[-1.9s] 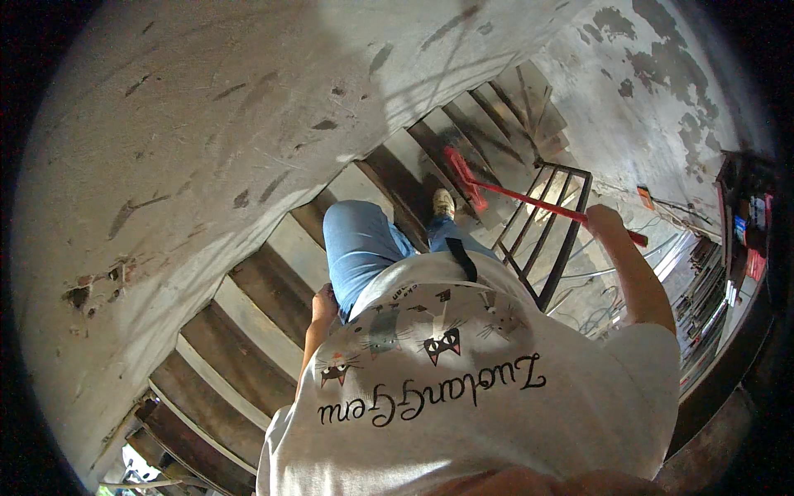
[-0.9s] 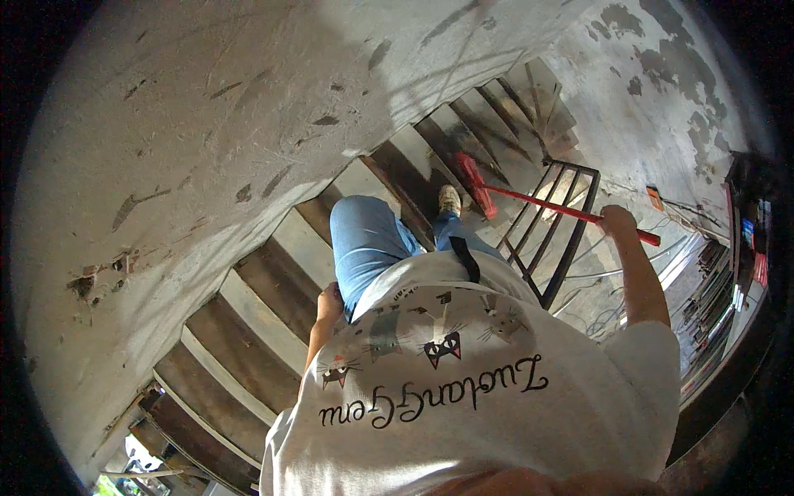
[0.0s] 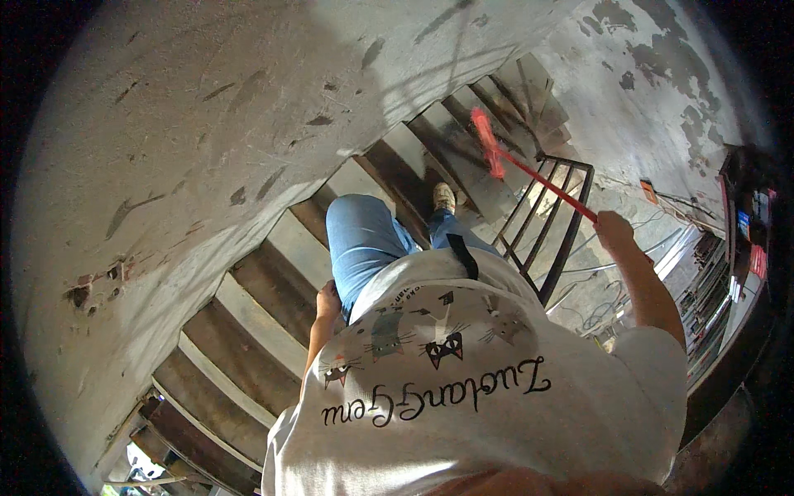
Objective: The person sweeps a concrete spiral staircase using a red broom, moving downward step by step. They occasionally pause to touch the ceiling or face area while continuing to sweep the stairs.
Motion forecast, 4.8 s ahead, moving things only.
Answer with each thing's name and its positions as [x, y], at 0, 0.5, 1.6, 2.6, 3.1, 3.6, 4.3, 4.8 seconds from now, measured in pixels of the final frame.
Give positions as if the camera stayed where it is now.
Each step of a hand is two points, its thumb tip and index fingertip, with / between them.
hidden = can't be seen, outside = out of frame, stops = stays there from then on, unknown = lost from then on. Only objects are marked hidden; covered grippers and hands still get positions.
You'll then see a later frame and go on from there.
red broom: [546, 184] [557, 228] [535, 217] [511, 221] [494, 202] [500, 202] [498, 181] [511, 200]
left hand: [337, 287]/[337, 280] [334, 287]/[336, 282] [327, 263]/[328, 258] [331, 222]/[331, 216] [332, 177]/[332, 173] [345, 156]/[344, 152] [346, 164]/[346, 162] [364, 220]/[362, 216]
right hand: [594, 225]/[602, 225] [604, 251]/[611, 250] [567, 281]/[573, 286] [509, 243]/[506, 252] [484, 214]/[478, 219] [488, 229]/[486, 231] [500, 208]/[495, 210] [520, 243]/[518, 254]

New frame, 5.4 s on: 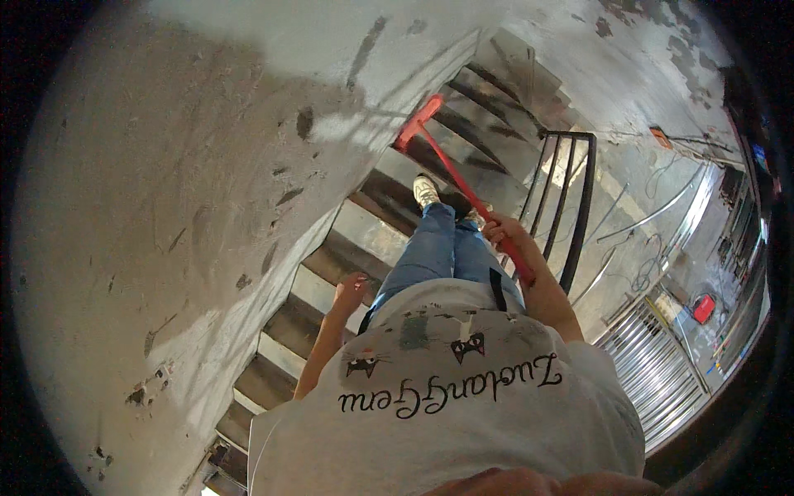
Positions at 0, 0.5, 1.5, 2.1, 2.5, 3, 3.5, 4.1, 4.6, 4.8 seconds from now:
red broom: [460, 181] [478, 180] [516, 204] [518, 206] [537, 193] [530, 203] [522, 164] [534, 155] [532, 149] [543, 150]
left hand: [368, 283]/[367, 279] [372, 291]/[372, 286] [378, 284]/[376, 279] [378, 285]/[376, 280] [378, 274]/[376, 268] [374, 273]/[373, 270] [354, 226]/[354, 222] [375, 208]/[373, 205] [392, 168]/[391, 166] [397, 170]/[395, 168]
right hand: [495, 212]/[501, 225] [519, 218]/[514, 223] [559, 244]/[554, 242] [552, 232]/[549, 228] [563, 227]/[561, 220] [557, 227]/[556, 227] [538, 223]/[538, 226] [549, 192]/[547, 202] [517, 162]/[517, 166] [551, 180]/[551, 185]

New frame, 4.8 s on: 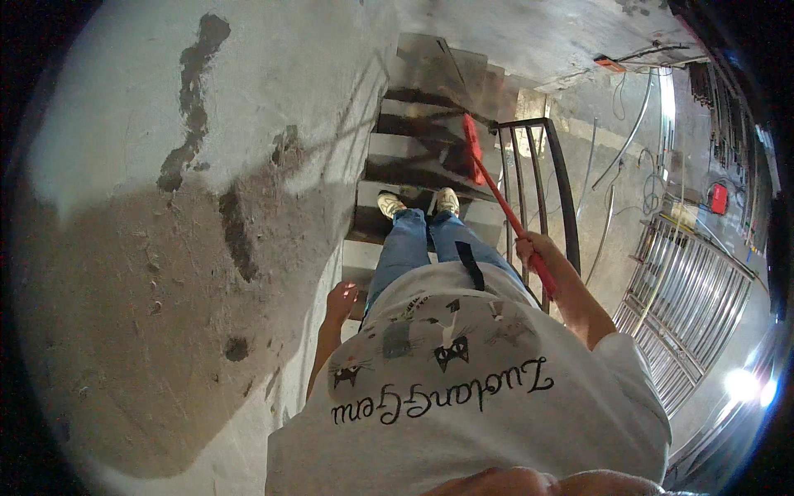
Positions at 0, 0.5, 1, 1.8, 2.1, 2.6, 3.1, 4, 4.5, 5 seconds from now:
red broom: [500, 201] [468, 189] [465, 189] [429, 186] [440, 180] [453, 178] [466, 174] [467, 176] [485, 162] [468, 140]
left hand: [355, 288]/[353, 283] [350, 303]/[349, 298] [357, 305]/[354, 301] [384, 334]/[382, 330] [380, 329]/[377, 326] [385, 324]/[382, 319] [384, 318]/[383, 316] stops
right hand: [521, 235]/[522, 240] [493, 203]/[491, 210] [489, 202]/[489, 210] [486, 228]/[489, 230] [505, 212]/[510, 215] [514, 203]/[529, 211] [539, 203]/[541, 198] [538, 197]/[557, 199] [559, 169]/[574, 166] [502, 113]/[505, 107]

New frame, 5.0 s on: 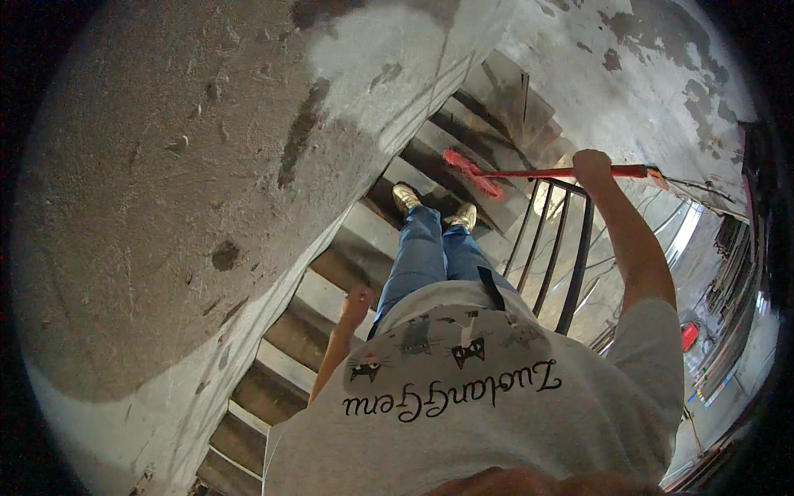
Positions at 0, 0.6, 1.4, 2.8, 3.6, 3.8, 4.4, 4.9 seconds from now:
red broom: [537, 174] [540, 175] [540, 160] [491, 202] [516, 209] [540, 210] [543, 212] [550, 222]
right hand: [579, 169]/[583, 166] [587, 174]/[590, 173] [584, 166]/[588, 165] [535, 257]/[536, 261] [557, 263]/[561, 271] [587, 255]/[597, 265] [594, 257]/[598, 262] [571, 296]/[571, 306]

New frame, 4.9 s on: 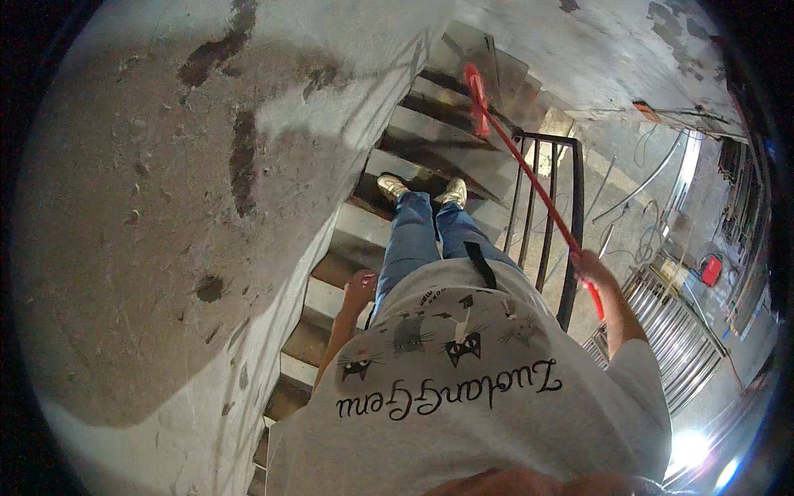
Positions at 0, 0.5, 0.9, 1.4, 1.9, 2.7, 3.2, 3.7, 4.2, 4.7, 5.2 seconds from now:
red broom: [533, 180] [531, 202] [509, 170] [494, 137] [511, 143] [540, 154] [524, 137] [520, 129] [515, 128] [494, 119] [509, 130]
left hand: [373, 280]/[372, 276] [374, 274]/[373, 270] [371, 270]/[369, 267] [359, 263]/[355, 257] [342, 215]/[341, 211] [363, 151]/[359, 148] [369, 137]/[368, 135] [359, 150]/[358, 148] [363, 147]/[362, 146] [368, 136]/[366, 136] [371, 152]/[367, 151]
right hand: [571, 253]/[574, 263] [551, 236]/[550, 246] [543, 239]/[539, 247] [509, 191]/[515, 201] [507, 192]/[509, 201] [538, 183]/[537, 182] [521, 166]/[522, 162] [519, 157]/[523, 154] [521, 163]/[521, 160] [488, 131]/[489, 134] [506, 148]/[506, 152]

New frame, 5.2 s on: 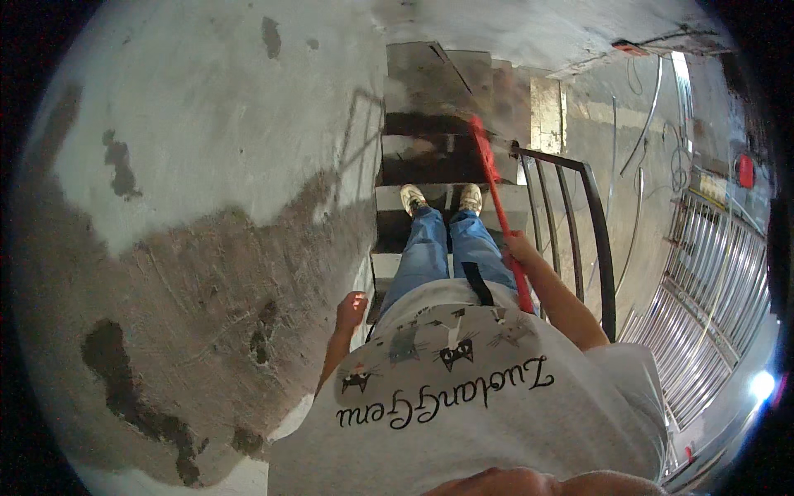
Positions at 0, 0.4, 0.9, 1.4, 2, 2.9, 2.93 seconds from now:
red broom: [499, 208] [476, 192] [452, 178] [442, 166] [447, 173] [485, 159] [487, 157]
left hand: [365, 299]/[362, 294] [381, 306]/[378, 301] [393, 327]/[390, 323] [398, 322]/[394, 318] [397, 327]/[395, 322] [402, 318]/[399, 314] [402, 318]/[399, 313]
right hand: [503, 236]/[505, 238] [514, 235]/[519, 246] [503, 208]/[511, 210] [492, 189]/[503, 197] [503, 193]/[508, 199] [558, 176]/[563, 174] [560, 174]/[566, 172]

